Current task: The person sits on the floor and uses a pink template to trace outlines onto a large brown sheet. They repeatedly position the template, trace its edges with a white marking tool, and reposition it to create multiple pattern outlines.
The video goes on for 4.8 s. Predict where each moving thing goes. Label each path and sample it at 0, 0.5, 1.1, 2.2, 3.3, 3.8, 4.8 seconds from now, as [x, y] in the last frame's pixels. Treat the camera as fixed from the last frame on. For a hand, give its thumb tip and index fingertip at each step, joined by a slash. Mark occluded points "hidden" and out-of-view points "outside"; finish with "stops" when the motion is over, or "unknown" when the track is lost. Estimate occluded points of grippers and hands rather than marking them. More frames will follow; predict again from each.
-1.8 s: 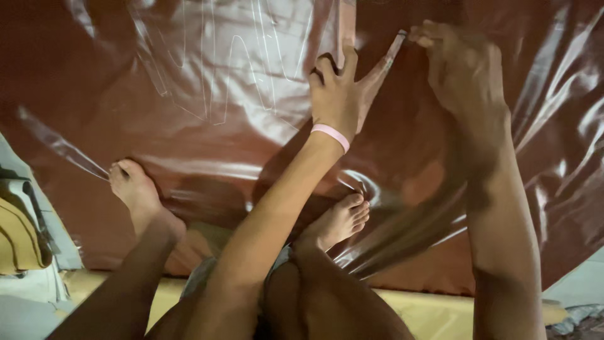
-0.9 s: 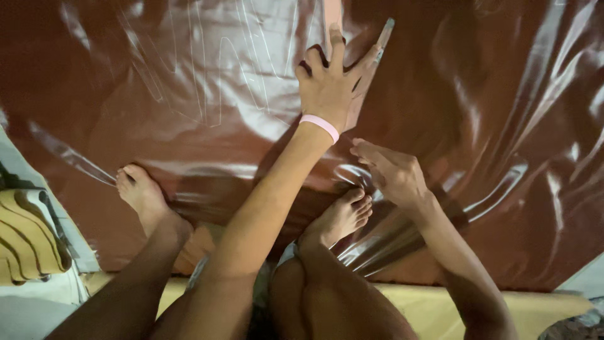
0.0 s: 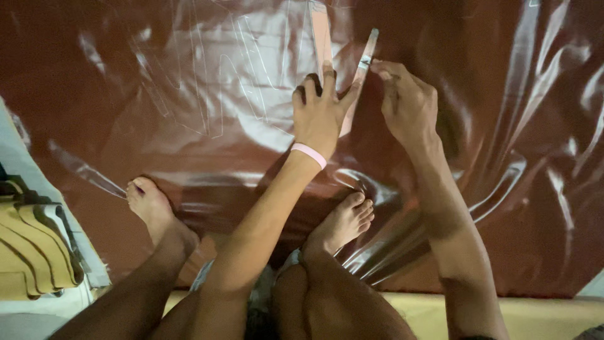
pink V-shaped template: [349, 87] [348, 88] [348, 92] [409, 50] [399, 51] stops
thin marking tool: [370, 63] [373, 65] [404, 96] hidden hidden hidden hidden
left hand: [332, 106]/[356, 84] [336, 101]/[355, 80] [340, 109]/[366, 98] [360, 91]/[356, 58] [356, 118]/[378, 58] [356, 118]/[378, 58] [356, 111]/[377, 60]
right hand: [389, 74]/[383, 64] [386, 71]/[381, 66] [431, 106]/[423, 96] [415, 119]/[429, 92] [401, 133]/[415, 100] [398, 128]/[413, 96] [406, 122]/[413, 96]

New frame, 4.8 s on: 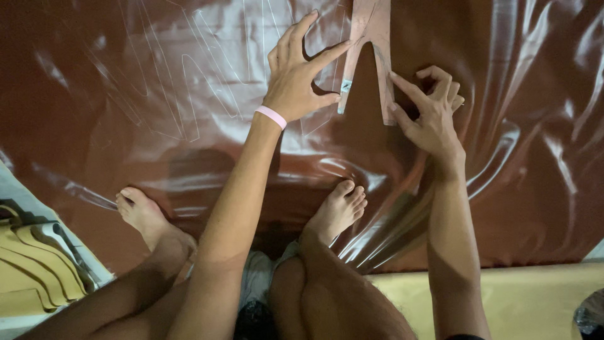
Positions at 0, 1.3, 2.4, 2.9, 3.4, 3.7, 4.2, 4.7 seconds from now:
thin marking tool: hidden [481, 60] hidden hidden [397, 129] [396, 128] stops
left hand: [336, 104]/[350, 47] [338, 98]/[375, 51] [341, 106]/[379, 57] [371, 89]/[387, 73] [362, 93]/[380, 89] [358, 91]/[376, 88] [337, 96]/[364, 37] [351, 91]/[382, 77]
right hand: [391, 109]/[395, 80] [415, 82]/[430, 54] [387, 24]/[375, 11] outside [414, 151]/[404, 134] [374, 141]/[356, 129] [391, 82]/[373, 72] [396, 152]/[400, 130]

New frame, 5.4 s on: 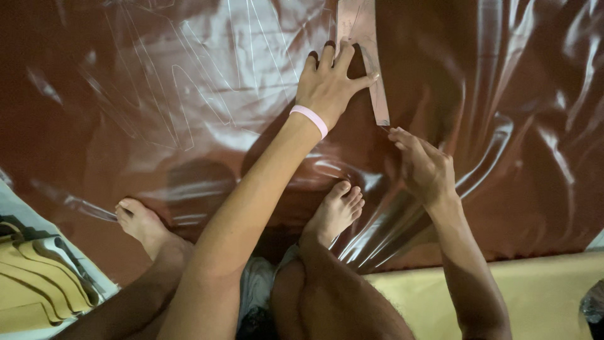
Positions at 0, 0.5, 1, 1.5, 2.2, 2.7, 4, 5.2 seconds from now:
pink V-shaped template: [359, 38] [358, 38] [356, 37] [302, 81] [416, 85] [412, 87] stops
thin marking tool: [387, 130] [384, 115] [347, 91] [411, 101] [493, 114] [490, 114] stops
left hand: [343, 89]/[373, 74] [332, 87]/[371, 56] [329, 85]/[369, 46] [320, 59]/[286, 40] [392, 100]/[385, 29] [393, 110]/[384, 29] [396, 112]/[387, 34] [397, 125]/[382, 39]
right hand: [406, 147]/[398, 131] [408, 127]/[399, 119] [361, 101]/[355, 93] [476, 125]/[467, 125] [417, 122]/[440, 81] [408, 127]/[435, 84] [412, 129]/[434, 84] [412, 132]/[433, 87]

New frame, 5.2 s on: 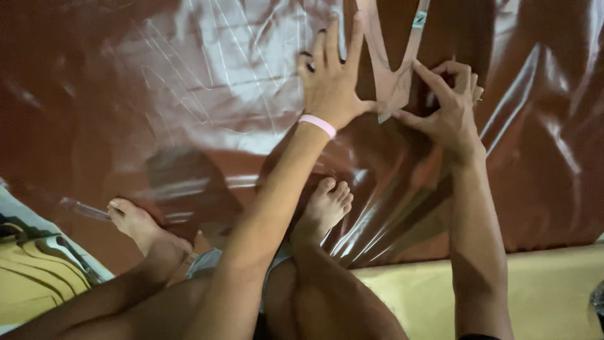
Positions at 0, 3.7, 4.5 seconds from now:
left hand: [380, 113]/[356, 20] [377, 82]/[419, 18] [383, 99]/[424, 19]
right hand: [397, 120]/[417, 70] [481, 22]/[467, 10] [433, 131]/[419, 118]

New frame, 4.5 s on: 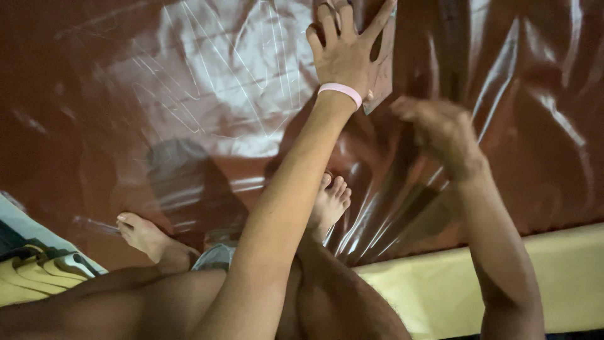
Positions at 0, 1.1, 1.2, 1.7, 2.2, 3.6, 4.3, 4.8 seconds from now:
pink V-shaped template: [379, 64] [295, 92] [280, 80] [121, 188] [116, 187] [110, 202] [104, 190] [92, 190]
left hand: [366, 86]/outside [349, 103]/[346, 61] [302, 90]/[276, 64] [103, 170]/[83, 176] [104, 166]/[86, 154] [113, 222]/[103, 215] [94, 211]/[63, 198] [103, 216]/[78, 196]
right hand: [417, 111]/[400, 99] [412, 110]/[403, 109] [359, 122]/[352, 124] [226, 180]/[221, 164] [242, 173]/[245, 153] [149, 240]/[137, 227] [143, 225]/[129, 203] [142, 226]/[117, 205]

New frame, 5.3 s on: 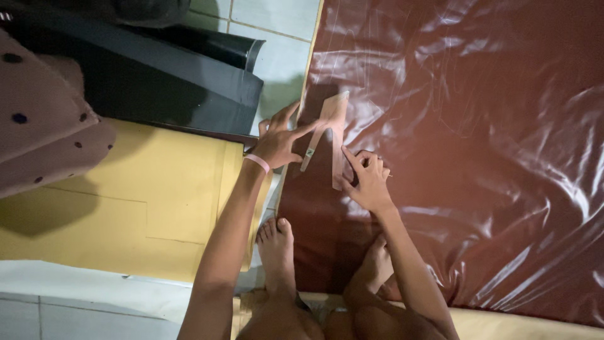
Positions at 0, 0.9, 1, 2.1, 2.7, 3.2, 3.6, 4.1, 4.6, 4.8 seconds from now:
left hand: [299, 164]/[320, 124] [304, 171]/[321, 126] [304, 170]/[321, 125] [298, 168]/[321, 128] [299, 170]/[321, 128] [297, 141]/[325, 123] [312, 167]/[340, 134] [338, 146]/[316, 149] [312, 166]/[345, 139] [342, 152]/[346, 145]
right hand: [339, 181]/[344, 150] [341, 182]/[346, 149] [341, 182]/[346, 149] [338, 185]/[345, 152] [338, 185]/[345, 152] [339, 184]/[346, 152] [365, 135]/[365, 116] [322, 171]/[308, 168] [351, 101]/[343, 91] [371, 96]/[367, 88]

